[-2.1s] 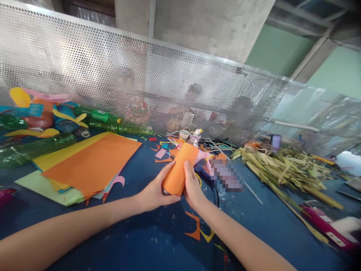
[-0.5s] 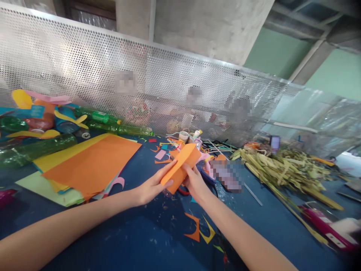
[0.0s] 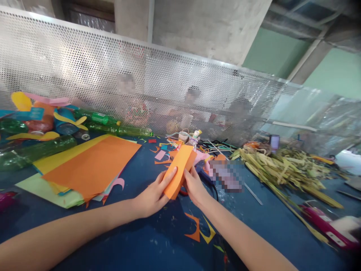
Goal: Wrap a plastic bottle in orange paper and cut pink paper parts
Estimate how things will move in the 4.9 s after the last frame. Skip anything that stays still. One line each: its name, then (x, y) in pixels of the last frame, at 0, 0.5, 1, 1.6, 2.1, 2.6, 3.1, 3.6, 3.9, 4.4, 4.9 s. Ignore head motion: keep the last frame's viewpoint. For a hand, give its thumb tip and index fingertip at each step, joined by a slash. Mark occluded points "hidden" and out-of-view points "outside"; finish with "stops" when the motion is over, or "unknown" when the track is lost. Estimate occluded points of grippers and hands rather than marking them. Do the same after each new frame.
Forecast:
plastic bottle wrapped in orange paper: (179, 170) (179, 171) (177, 165) (178, 162) (166, 155) (152, 189) (150, 191) (150, 190) (154, 188) (151, 187) (154, 190)
left hand: (168, 193)/(174, 168) (174, 198)/(179, 171) (172, 185)/(175, 160) (166, 173)/(165, 156) (152, 158)/(153, 149) unknown
right hand: (181, 166)/(182, 162) (184, 162)/(181, 160) (183, 160)/(180, 156) (186, 159)/(186, 156) (193, 154)/(186, 153) (161, 195)/(163, 173) (159, 200)/(161, 178) (162, 186)/(162, 181) (162, 182)/(161, 177) (164, 180)/(158, 179) (166, 185)/(158, 181)

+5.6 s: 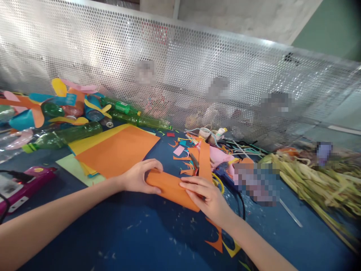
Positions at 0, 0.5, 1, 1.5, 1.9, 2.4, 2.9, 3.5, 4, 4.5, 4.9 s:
left hand: (161, 193)/(162, 175) (162, 184)/(168, 173) (164, 180)/(170, 173) (165, 180)/(171, 172) (165, 178)/(171, 171) (168, 173)/(172, 168) (170, 173)/(175, 169) (171, 171)/(176, 172) (170, 176)/(175, 175) (162, 187)/(173, 165) (161, 183)/(171, 169)
right hand: (190, 191)/(179, 186) (188, 193)/(181, 180) (188, 204)/(183, 177) (190, 192)/(189, 171) (191, 186)/(189, 170) (193, 180)/(187, 173) (192, 178)/(188, 176) (196, 178)/(187, 174) (194, 182)/(187, 179) (190, 187)/(186, 177) (189, 191)/(186, 177)

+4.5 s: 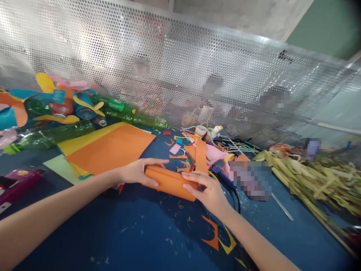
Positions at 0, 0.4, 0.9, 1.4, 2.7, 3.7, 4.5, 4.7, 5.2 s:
plastic bottle wrapped in orange paper: (171, 183) (170, 183) (178, 186) (177, 192) (190, 186) (198, 170) (178, 155) (178, 155) (173, 152)
blue hot glue gun: (222, 177) (222, 177) hidden hidden hidden hidden (220, 172) (223, 161) (231, 162)
yellow paper scrap: (228, 158) (228, 158) (228, 158) (228, 158) (228, 158) (228, 158) (228, 158) (228, 158) (227, 133)
left hand: (158, 188)/(168, 165) (156, 183)/(166, 169) (156, 183)/(173, 173) (168, 204)/(189, 169) (192, 197)/(199, 167) (190, 205)/(192, 160) (173, 164)/(167, 150) (172, 165)/(168, 150) (170, 161)/(164, 147)
right hand: (186, 186)/(182, 176) (185, 190)/(182, 176) (196, 200)/(191, 177) (198, 202)/(191, 180) (205, 175)/(199, 165) (212, 162)/(210, 159) (222, 176)/(223, 170) (222, 171)/(228, 164) (228, 158)/(221, 161)

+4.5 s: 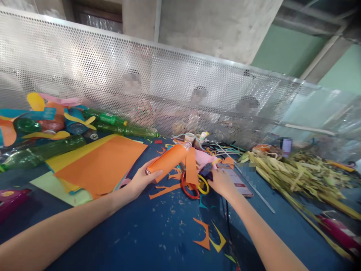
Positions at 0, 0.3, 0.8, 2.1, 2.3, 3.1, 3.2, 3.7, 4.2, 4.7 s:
plastic bottle wrapped in orange paper: (167, 162) (167, 161) (163, 159) (159, 156) stops
blue hot glue gun: (208, 175) (208, 164) (209, 162) (197, 178) stops
yellow paper scrap: (217, 160) (217, 160) (204, 139) (183, 164) (183, 164) (202, 155) (201, 150) (206, 146) hidden hidden
left hand: (162, 170)/(158, 158) (162, 171)/(158, 158) (159, 168)/(154, 155) stops
right hand: (210, 179)/(210, 173) (209, 173)/(214, 166) (209, 160)/(205, 164) (191, 171)/(191, 171) (191, 164)/(189, 166) (202, 157)/(202, 159) (203, 154)/(202, 155) (211, 147)/(209, 146) (202, 149)/(204, 148) (198, 159)/(201, 162)

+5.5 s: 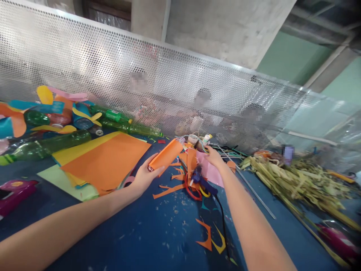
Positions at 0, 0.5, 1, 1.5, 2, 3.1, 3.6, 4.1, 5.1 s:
plastic bottle wrapped in orange paper: (166, 156) (166, 156) (166, 156) (166, 156) (167, 157) (175, 165) stops
blue hot glue gun: (201, 178) (199, 177) (216, 166) (201, 172) (202, 177) (189, 189) (189, 188) (190, 187) (211, 168)
left hand: (165, 166)/(159, 154) (164, 166)/(158, 153) (164, 167)/(159, 154) (164, 166)/(158, 153) (165, 167)/(159, 154) (169, 180)/(169, 161) stops
right hand: (204, 154)/(202, 150) (202, 186)/(202, 180) (211, 170)/(212, 165) (194, 175)/(191, 174) (193, 178)/(190, 183) (181, 195)/(183, 205) (181, 193)/(184, 203) (182, 192)/(185, 203) (202, 169)/(207, 184)

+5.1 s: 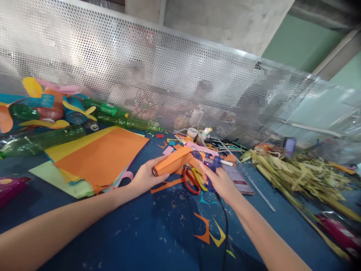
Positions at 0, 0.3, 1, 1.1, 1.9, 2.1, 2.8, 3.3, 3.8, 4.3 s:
blue hot glue gun: (209, 162) (209, 162) (199, 170) (195, 172) (210, 162) (210, 163) (205, 166) (201, 169) (211, 161) (199, 169)
right hand: (200, 163)/(206, 179) (201, 163)/(205, 178) (190, 174)/(195, 185) (187, 177)/(192, 189) (201, 165)/(206, 178) (201, 165)/(207, 179) (196, 168)/(202, 182) (193, 172)/(199, 186) (202, 164)/(209, 181) (192, 174)/(195, 188)

